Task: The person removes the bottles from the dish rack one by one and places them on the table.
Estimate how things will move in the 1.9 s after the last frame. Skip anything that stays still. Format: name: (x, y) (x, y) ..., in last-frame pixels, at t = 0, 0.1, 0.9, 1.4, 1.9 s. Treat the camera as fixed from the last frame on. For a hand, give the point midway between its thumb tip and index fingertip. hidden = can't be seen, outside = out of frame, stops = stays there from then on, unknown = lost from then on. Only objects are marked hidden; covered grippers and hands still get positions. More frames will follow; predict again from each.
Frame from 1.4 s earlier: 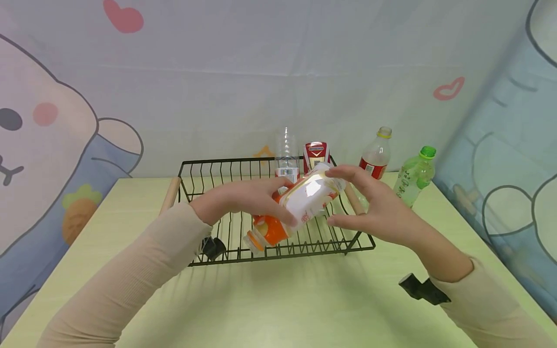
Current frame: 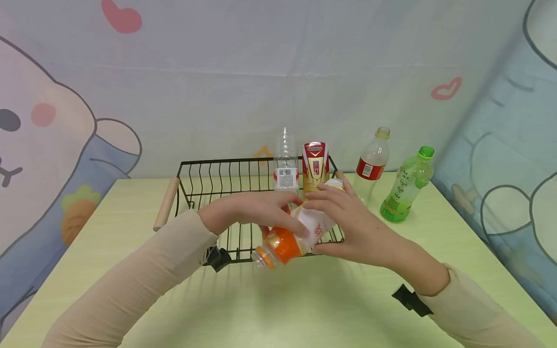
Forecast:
orange and white labeled bottle: (301, 228) (301, 228) (307, 228) (317, 217) (343, 202)
left hand: (302, 218) (303, 218) (310, 219) (311, 207) (300, 185)
right hand: (305, 226) (305, 226) (310, 222) (321, 214) (341, 199)

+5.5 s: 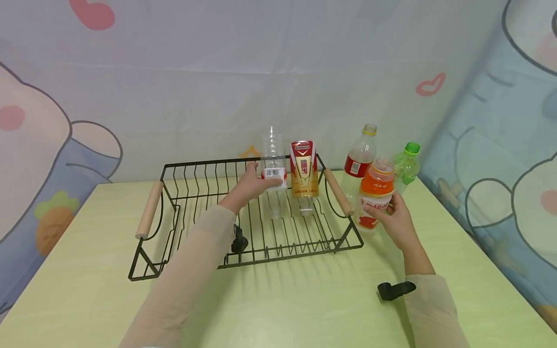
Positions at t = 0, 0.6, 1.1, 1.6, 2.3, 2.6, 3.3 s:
clear water bottle with red and white label: (274, 172) (274, 172) (274, 172) (274, 173) (274, 166) (274, 163) (276, 159)
right hand: (365, 194) (365, 198) (365, 198) (366, 199) (369, 197) (373, 194) (391, 182)

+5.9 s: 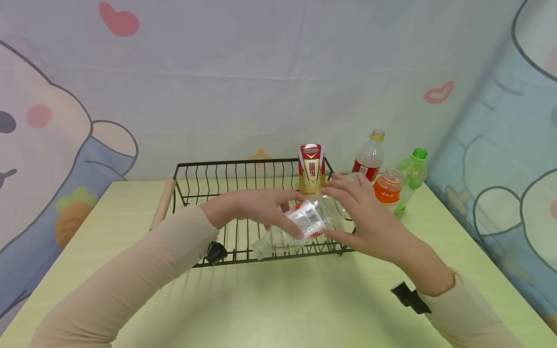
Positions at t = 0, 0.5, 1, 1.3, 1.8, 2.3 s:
clear water bottle with red and white label: hidden (316, 219) (318, 220) (320, 222) (332, 214) (357, 201)

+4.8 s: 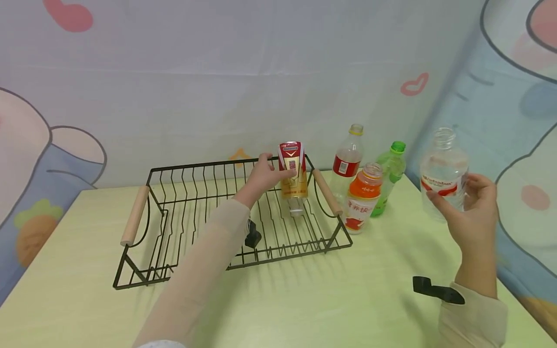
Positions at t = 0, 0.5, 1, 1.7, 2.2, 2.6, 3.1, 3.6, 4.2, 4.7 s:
clear water bottle with red and white label: (444, 178) (440, 184) (437, 196) (433, 202) stops
red and gold labeled tea bottle: (293, 176) (293, 176) (293, 176) (293, 175) (294, 176) (293, 176) (296, 172) (300, 164) (304, 162) (312, 172)
left hand: (281, 162) (284, 169) (285, 172) (288, 178) (287, 179) (287, 179) (289, 175) (293, 167) (294, 166) (298, 174)
right hand: (434, 184) (431, 189) (426, 198) (422, 203) (423, 203) (423, 202) (435, 198) (453, 192) (457, 177) (417, 173)

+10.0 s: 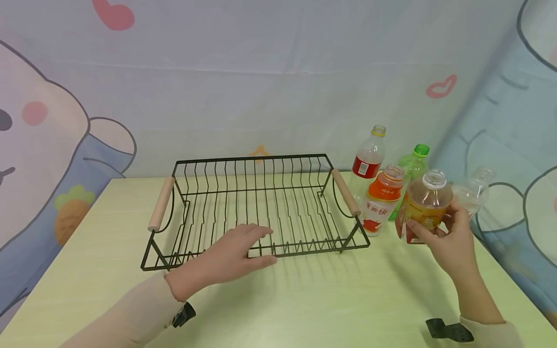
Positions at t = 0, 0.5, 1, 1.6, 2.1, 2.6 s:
red and gold labeled tea bottle: (423, 210) (418, 217) (414, 224) (413, 227) stops
right hand: (412, 206) (411, 212) (408, 218) (406, 223) stops

